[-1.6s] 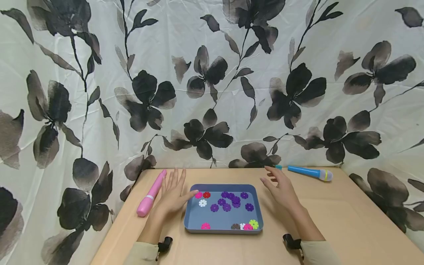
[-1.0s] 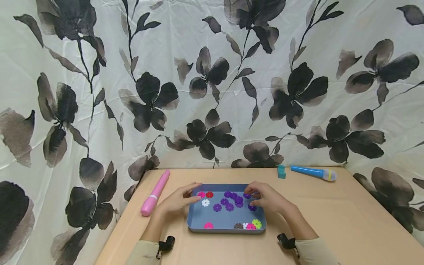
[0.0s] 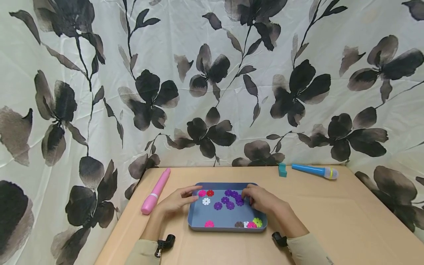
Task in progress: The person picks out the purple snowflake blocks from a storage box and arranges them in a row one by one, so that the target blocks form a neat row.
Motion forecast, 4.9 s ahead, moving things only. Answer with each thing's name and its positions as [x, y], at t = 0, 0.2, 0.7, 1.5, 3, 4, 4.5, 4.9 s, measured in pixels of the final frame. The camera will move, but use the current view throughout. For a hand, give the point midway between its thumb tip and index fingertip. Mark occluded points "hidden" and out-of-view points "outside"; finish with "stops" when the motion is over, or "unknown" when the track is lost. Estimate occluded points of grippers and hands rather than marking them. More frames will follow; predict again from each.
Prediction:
purple snowflake block: [251, 205] [251, 204] [245, 207] [244, 209] [254, 187] [270, 187] [270, 191] [270, 195]
right hand: [247, 203] [246, 203] [241, 205] [240, 209] [249, 188] [269, 187] [269, 192] [268, 197]

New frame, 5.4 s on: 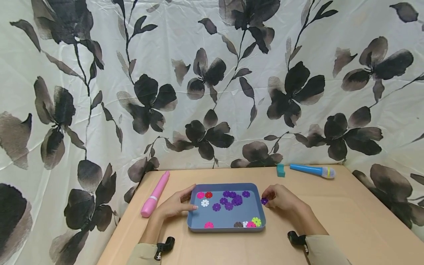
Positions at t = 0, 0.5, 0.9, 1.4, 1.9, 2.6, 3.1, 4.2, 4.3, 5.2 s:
purple snowflake block: [238, 199] [238, 199] [238, 199] [238, 199] [238, 199] [238, 199] [239, 200] [262, 182] [265, 184] [272, 199]
right hand: [264, 203] [259, 188] [243, 187] [236, 191] [235, 197] [237, 205] [238, 203] [262, 185] [264, 186] [272, 202]

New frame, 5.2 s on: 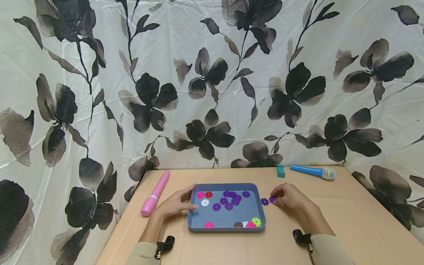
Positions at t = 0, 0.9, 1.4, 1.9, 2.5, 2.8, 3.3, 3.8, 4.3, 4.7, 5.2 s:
purple snowflake block: [246, 194] [246, 194] [246, 194] [246, 194] [244, 196] [243, 197] [243, 198] [242, 202] [241, 205] [242, 206] [245, 197]
right hand: [272, 202] [270, 194] [254, 188] [240, 198] [239, 201] [239, 201] [240, 201] [241, 205] [240, 208] [241, 209] [242, 200]

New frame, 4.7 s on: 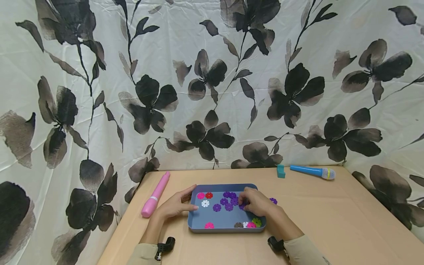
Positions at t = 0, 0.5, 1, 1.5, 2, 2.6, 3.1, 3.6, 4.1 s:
purple snowflake block: [242, 206] [246, 197] [255, 189] [265, 185] [272, 187] [283, 195] [283, 200] stops
right hand: [241, 209] [242, 201] [253, 191] [265, 186] [272, 187] [283, 197] [282, 204] stops

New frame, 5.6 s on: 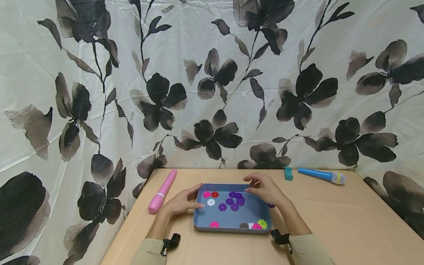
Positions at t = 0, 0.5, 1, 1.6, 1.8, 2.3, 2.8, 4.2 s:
purple snowflake block: [235, 208] [235, 208] [234, 207] [234, 209] [234, 209] [238, 206] [258, 189] [292, 195]
right hand: [243, 187] [233, 196] [231, 206] [231, 211] [232, 212] [234, 209] [255, 191] [291, 196]

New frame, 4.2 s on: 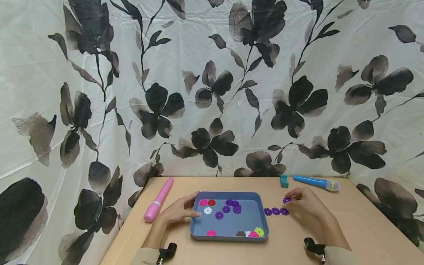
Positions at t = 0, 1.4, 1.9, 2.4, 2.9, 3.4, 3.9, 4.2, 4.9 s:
purple snowflake block: [287, 200] [292, 211] stops
right hand: [287, 202] [291, 211] [280, 191] [255, 194] [244, 199] [234, 201] [233, 211] [234, 213] [236, 215]

